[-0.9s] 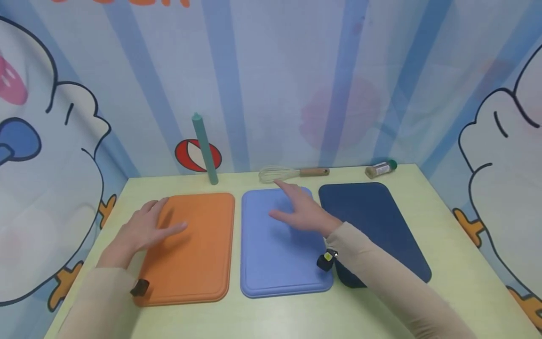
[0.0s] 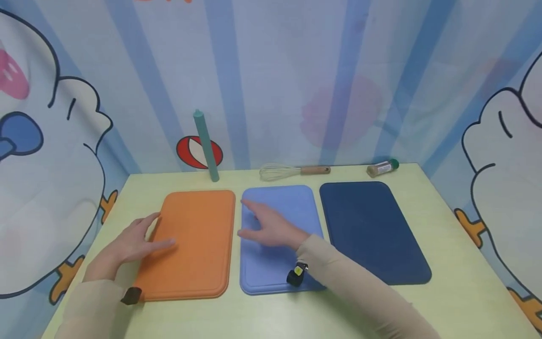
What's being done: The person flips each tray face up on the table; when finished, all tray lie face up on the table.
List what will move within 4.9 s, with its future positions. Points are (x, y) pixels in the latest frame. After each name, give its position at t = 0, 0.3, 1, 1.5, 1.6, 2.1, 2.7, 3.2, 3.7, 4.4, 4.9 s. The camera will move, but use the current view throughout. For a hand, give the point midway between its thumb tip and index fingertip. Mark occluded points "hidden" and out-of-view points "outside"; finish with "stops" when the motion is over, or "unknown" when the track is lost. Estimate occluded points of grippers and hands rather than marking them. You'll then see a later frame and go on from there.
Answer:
left hand: (175, 223) (177, 227) (175, 230) (176, 229) (175, 230) (174, 236) stops
right hand: (242, 212) (235, 217) (224, 225) (223, 226) (223, 227) (222, 228) (221, 228) (222, 225) (224, 222) (228, 218) (229, 214)

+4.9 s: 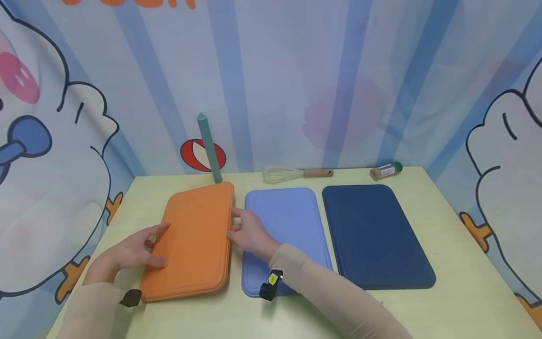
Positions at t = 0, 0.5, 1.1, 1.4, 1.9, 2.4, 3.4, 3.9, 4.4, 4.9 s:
left hand: (177, 238) (178, 238) (178, 239) (181, 238) (197, 225) (216, 226) (222, 226) (223, 225) (221, 223) (220, 220)
right hand: (232, 216) (233, 215) (232, 213) (230, 212) (229, 211) (227, 210) (222, 208) (221, 207) (219, 204) (216, 201)

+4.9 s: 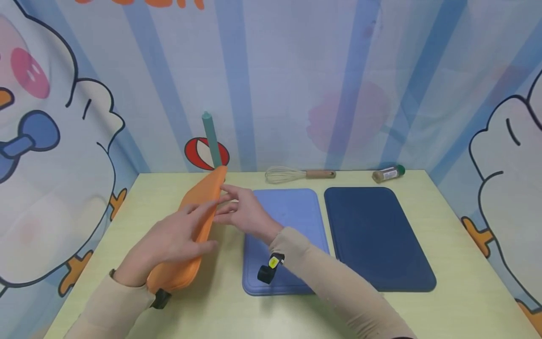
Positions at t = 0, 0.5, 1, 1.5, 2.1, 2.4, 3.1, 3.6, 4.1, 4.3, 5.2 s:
orange tray: (191, 229) (192, 227) (192, 227) (193, 224) (190, 224) (191, 225) (191, 226) (188, 228) (190, 223) (188, 222) (184, 220)
left hand: (222, 217) (220, 215) (219, 209) (216, 206) (212, 202) (212, 201) (210, 196) (201, 196) (189, 194) (184, 194) (162, 196)
right hand: (219, 199) (219, 194) (216, 191) (213, 189) (209, 188) (208, 188) (204, 190) (204, 196) (207, 204) (212, 207) (229, 218)

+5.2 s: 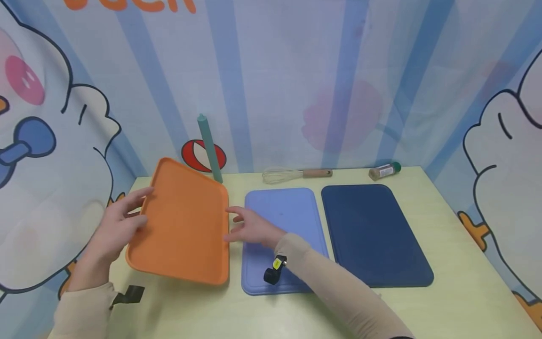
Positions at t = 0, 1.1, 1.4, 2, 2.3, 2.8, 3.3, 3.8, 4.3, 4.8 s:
orange tray: (182, 222) (182, 223) (183, 222) (189, 226) (191, 227) (190, 229) (189, 231) (190, 236) (190, 240) (192, 241)
left hand: (159, 199) (153, 208) (153, 212) (161, 219) (163, 223) (164, 228) (164, 232) (165, 235) stops
right hand: (227, 219) (229, 223) (230, 221) (235, 218) (235, 218) (232, 222) (231, 228) (229, 232) (229, 237) (228, 242)

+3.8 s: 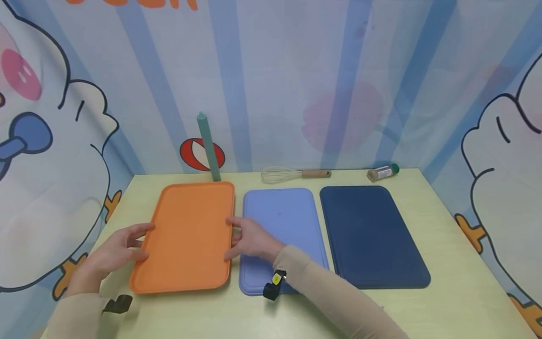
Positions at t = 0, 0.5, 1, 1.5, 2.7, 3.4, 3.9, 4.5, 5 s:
left hand: (162, 234) (162, 237) (163, 238) (163, 237) (175, 220) (222, 225) (246, 231) (255, 235) (258, 235)
right hand: (227, 232) (227, 237) (225, 241) (227, 246) (238, 225) (278, 210) (303, 206) stops

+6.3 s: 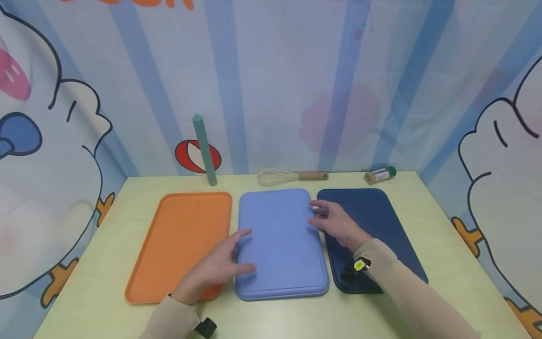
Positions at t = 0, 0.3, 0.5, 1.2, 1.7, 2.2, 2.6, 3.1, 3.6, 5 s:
light blue tray: (279, 242) (279, 243) (280, 242) (281, 241) (281, 240) (281, 238) (281, 238) (281, 237) (279, 235) (276, 231)
right hand: (305, 208) (305, 207) (305, 207) (308, 205) (310, 203) (311, 199) (311, 199) (310, 195) (305, 189) (292, 178)

